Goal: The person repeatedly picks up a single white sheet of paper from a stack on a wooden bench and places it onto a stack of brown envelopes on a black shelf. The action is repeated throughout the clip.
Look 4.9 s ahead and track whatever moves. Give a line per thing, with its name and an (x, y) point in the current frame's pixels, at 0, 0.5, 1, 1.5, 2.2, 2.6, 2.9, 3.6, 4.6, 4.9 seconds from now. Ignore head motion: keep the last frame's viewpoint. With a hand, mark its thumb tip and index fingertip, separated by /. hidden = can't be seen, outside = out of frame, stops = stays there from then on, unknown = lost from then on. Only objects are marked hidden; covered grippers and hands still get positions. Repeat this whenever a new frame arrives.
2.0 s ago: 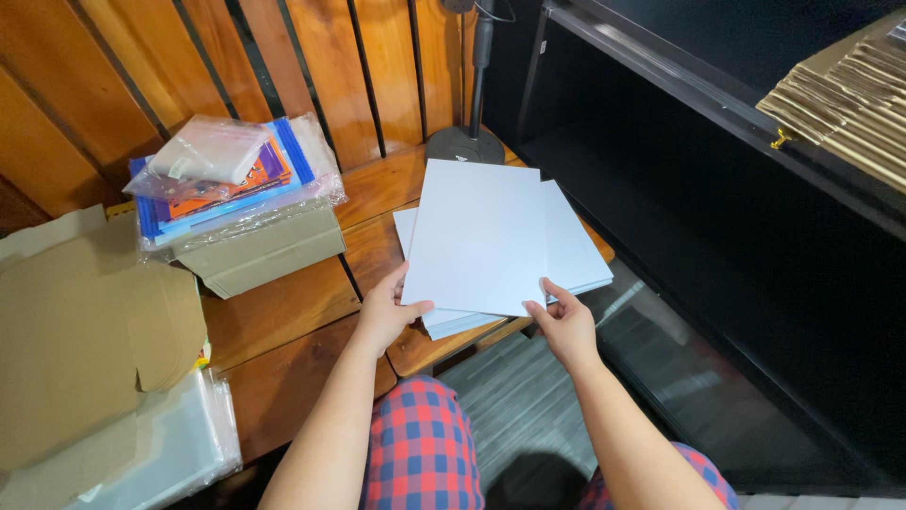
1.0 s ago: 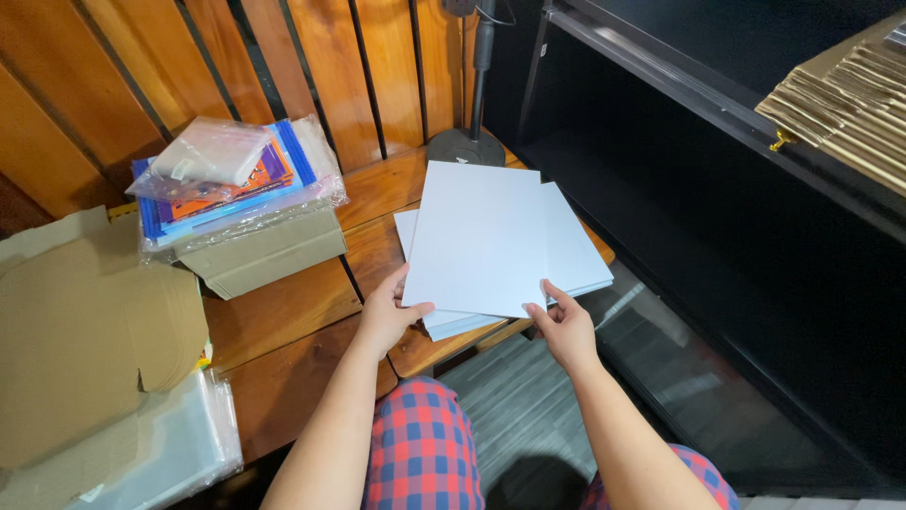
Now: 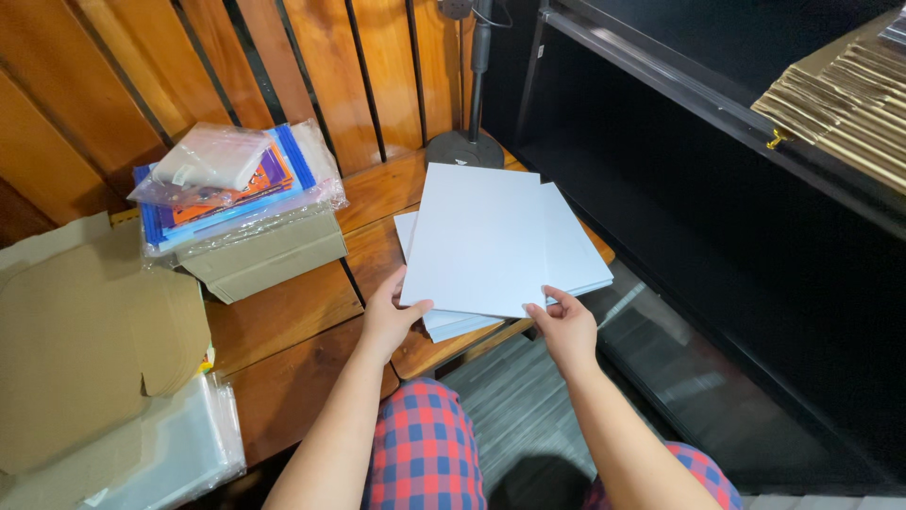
white sheet of paper: (478, 239) (485, 237) (536, 190) (698, 70) outside outside outside outside outside outside
left hand: (433, 302)/(402, 270) (456, 302)/(408, 254) (488, 276)/(422, 219) (583, 183)/(509, 97) outside outside outside outside outside outside
right hand: (530, 307)/(547, 289) (552, 294)/(559, 278) (632, 257)/(641, 227) (854, 176)/(841, 132) outside outside outside outside outside outside

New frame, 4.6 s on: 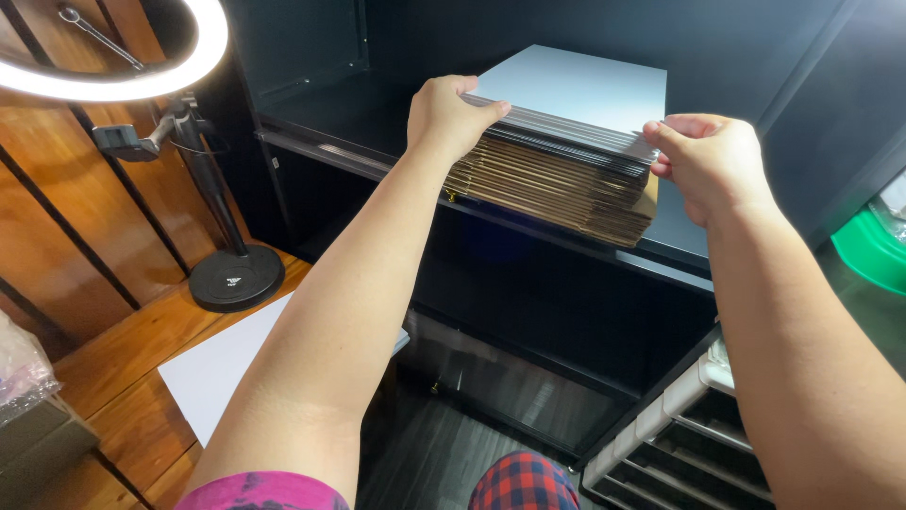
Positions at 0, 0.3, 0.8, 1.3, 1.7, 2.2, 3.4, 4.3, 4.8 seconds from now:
left hand: (508, 105)/(473, 80) (505, 104)/(475, 80) (505, 104)/(474, 82) (479, 97)/(473, 79) (444, 100)/(431, 66) (272, 352)/(261, 334) (229, 433)/(224, 422) (207, 383)/(172, 365) (200, 372)/(173, 361)
right hand: (646, 125)/(651, 129) (636, 136)/(656, 122) (634, 135)/(648, 134) (636, 139)/(651, 134) (652, 124)/(663, 111) (433, 283)/(434, 274) (321, 409)/(322, 383) (320, 415)/(333, 387) (322, 409)/(332, 416)

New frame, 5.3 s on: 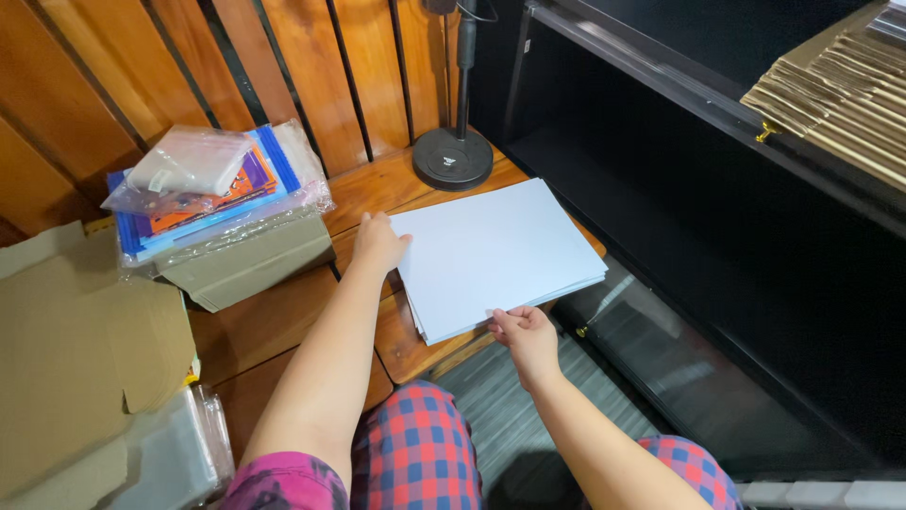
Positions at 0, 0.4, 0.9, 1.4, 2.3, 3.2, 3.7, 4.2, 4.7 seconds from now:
white sheet of paper: (494, 255) (493, 260) (489, 248) (486, 257) (487, 255) (485, 253) (519, 218) (670, 115) outside
left hand: (407, 240)/(387, 226) (396, 249)/(383, 249) (396, 279)/(391, 263) (409, 296)/(400, 278) (418, 304)/(398, 270) (418, 307)/(397, 270) (453, 302)/(407, 249) (505, 233)/(452, 168) (717, 89)/outside
right hand: (496, 309)/(508, 314) (506, 316)/(527, 312) (535, 297)/(548, 283) (545, 294)/(553, 283) (518, 332)/(558, 298) (529, 322)/(550, 287) (579, 279)/(599, 238) (744, 210)/(748, 154) outside

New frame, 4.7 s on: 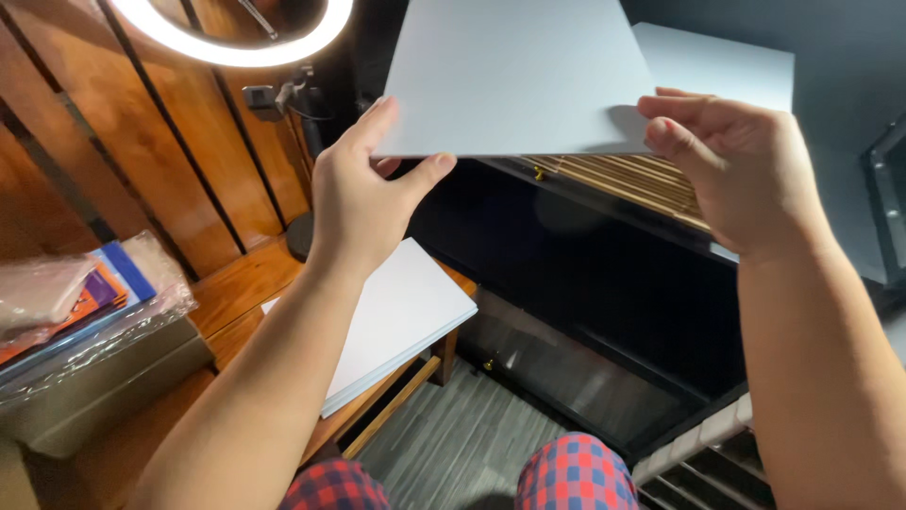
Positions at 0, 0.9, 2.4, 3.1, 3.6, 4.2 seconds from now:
white sheet of paper: (517, 68) (694, 35) (690, 66) (688, 67) (667, 74) (667, 74)
left hand: (446, 158)/(395, 102) (611, 69)/(588, 22) (618, 83)/(593, 50) (617, 83)/(590, 39) (461, 238)/(445, 211) (345, 366)/(339, 354)
right hand: (649, 126)/(643, 109) (744, 97)/(782, 87) (743, 112)/(766, 110) (747, 115)/(774, 105) (650, 221)/(664, 222) (432, 347)/(431, 332)

